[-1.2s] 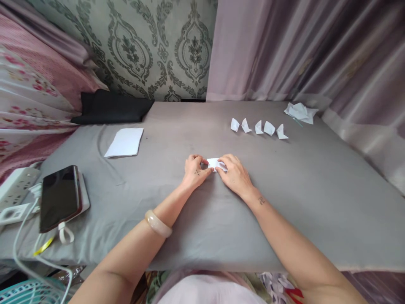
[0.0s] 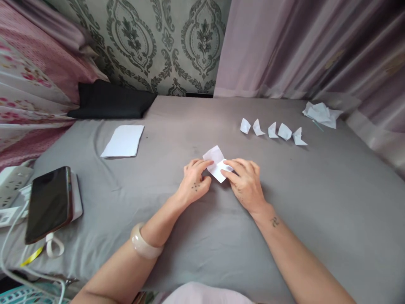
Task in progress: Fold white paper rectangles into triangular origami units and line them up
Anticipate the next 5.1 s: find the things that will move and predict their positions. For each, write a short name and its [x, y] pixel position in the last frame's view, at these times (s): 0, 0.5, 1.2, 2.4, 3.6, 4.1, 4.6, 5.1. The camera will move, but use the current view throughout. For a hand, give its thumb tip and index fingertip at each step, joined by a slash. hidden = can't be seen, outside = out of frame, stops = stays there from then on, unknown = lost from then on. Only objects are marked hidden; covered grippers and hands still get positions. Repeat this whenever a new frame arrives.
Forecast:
left hand: [204, 178]/[215, 164] [196, 178]/[204, 169] [206, 188]/[216, 184] [210, 178]/[213, 180] [211, 176]/[211, 180] [210, 176]/[210, 181] [209, 176]/[217, 171] [210, 176]/[218, 172]
right hand: [229, 174]/[220, 173] [229, 179]/[217, 176] [229, 179]/[218, 177] [227, 173]/[224, 177] [225, 170]/[225, 174] [224, 170]/[226, 174] [226, 170]/[232, 174] [213, 187]/[213, 174]

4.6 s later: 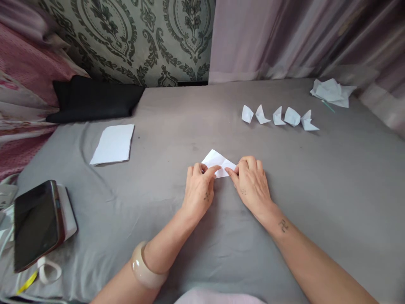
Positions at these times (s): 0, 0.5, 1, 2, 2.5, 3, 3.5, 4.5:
folded white paper: [217, 165] [218, 164] [218, 166] [211, 173] [214, 175] [218, 171] stops
left hand: [212, 175]/[220, 168] [212, 176]/[221, 169] [212, 175]/[214, 163] [205, 182]/[204, 169] [200, 193]/[211, 182] [217, 183]/[217, 185] [216, 177]/[218, 182] [213, 172]/[208, 176]
right hand: [231, 167]/[236, 170] [217, 188]/[216, 172] [228, 186]/[231, 169] [220, 183]/[210, 177] [233, 193]/[218, 191] [235, 193]/[219, 191] [239, 193]/[221, 192] [238, 194]/[219, 191]

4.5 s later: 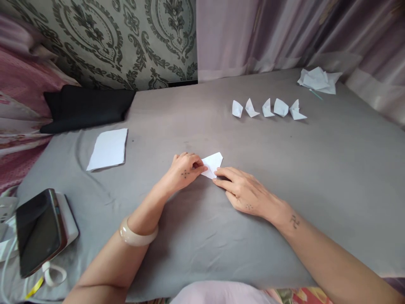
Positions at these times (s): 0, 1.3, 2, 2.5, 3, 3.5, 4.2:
left hand: [206, 167]/[202, 171] [205, 163]/[200, 166] [222, 205]/[216, 178] [221, 202]/[212, 176] [194, 182]/[194, 170] [214, 191]/[214, 177] [217, 177]/[215, 178]
right hand: [231, 187]/[213, 185] [226, 184]/[214, 187] [228, 186]/[211, 184] [227, 185]/[210, 183] [224, 187]/[211, 186] [220, 162]/[213, 157] [229, 158]/[227, 160]

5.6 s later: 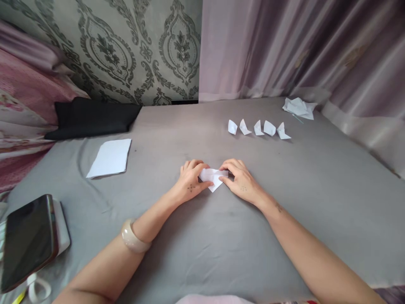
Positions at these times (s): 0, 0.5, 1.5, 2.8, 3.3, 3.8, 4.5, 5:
left hand: [212, 183]/[210, 170] [204, 174]/[205, 174] [204, 181]/[207, 183] [207, 197]/[207, 185] [206, 188]/[202, 189] [205, 175]/[203, 169] [207, 180]/[209, 172] [209, 174]/[210, 176]
right hand: [222, 177]/[220, 173] [219, 176]/[215, 175] [226, 181]/[217, 180] [211, 188]/[205, 174] [216, 188]/[215, 177] [223, 177]/[221, 169] [224, 183]/[224, 181] [229, 175]/[220, 176]

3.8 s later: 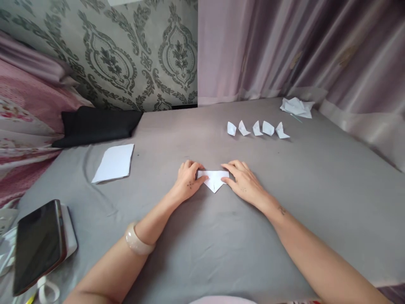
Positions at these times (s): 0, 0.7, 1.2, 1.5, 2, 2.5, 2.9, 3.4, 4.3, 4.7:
left hand: [206, 176]/[204, 170] [208, 181]/[210, 173] [210, 174]/[210, 177] [209, 180]/[209, 183] [206, 181]/[204, 184] [203, 182]/[202, 185] [201, 179]/[199, 183] [201, 178]/[195, 187] [200, 180]/[197, 184] [199, 181]/[205, 176]
right hand: [224, 178]/[222, 170] [225, 183]/[225, 181] [229, 175]/[221, 176] [229, 177]/[223, 181] [224, 180]/[224, 182] [225, 178]/[225, 182] [225, 176]/[228, 183] [224, 176]/[232, 183] stops

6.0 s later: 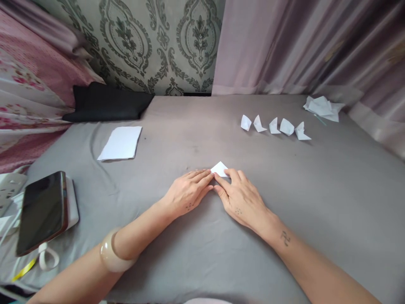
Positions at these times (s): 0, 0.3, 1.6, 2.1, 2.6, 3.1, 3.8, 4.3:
folded white paper: [220, 170] [221, 172] [223, 164] [234, 165] [235, 162] [241, 167] [238, 173] [236, 165]
left hand: [210, 188]/[217, 176] [211, 188]/[215, 179] [218, 158]/[220, 165] [234, 169]/[231, 172] [231, 164]/[233, 170] [237, 171]/[239, 173] [235, 167]/[237, 165] [233, 163]/[237, 162]
right hand: [216, 187]/[214, 174] [228, 184]/[227, 176] [229, 174]/[223, 175] [236, 170]/[234, 177] [235, 175]/[232, 175] [255, 166]/[253, 167] [245, 173]/[239, 170] [242, 174]/[234, 159]

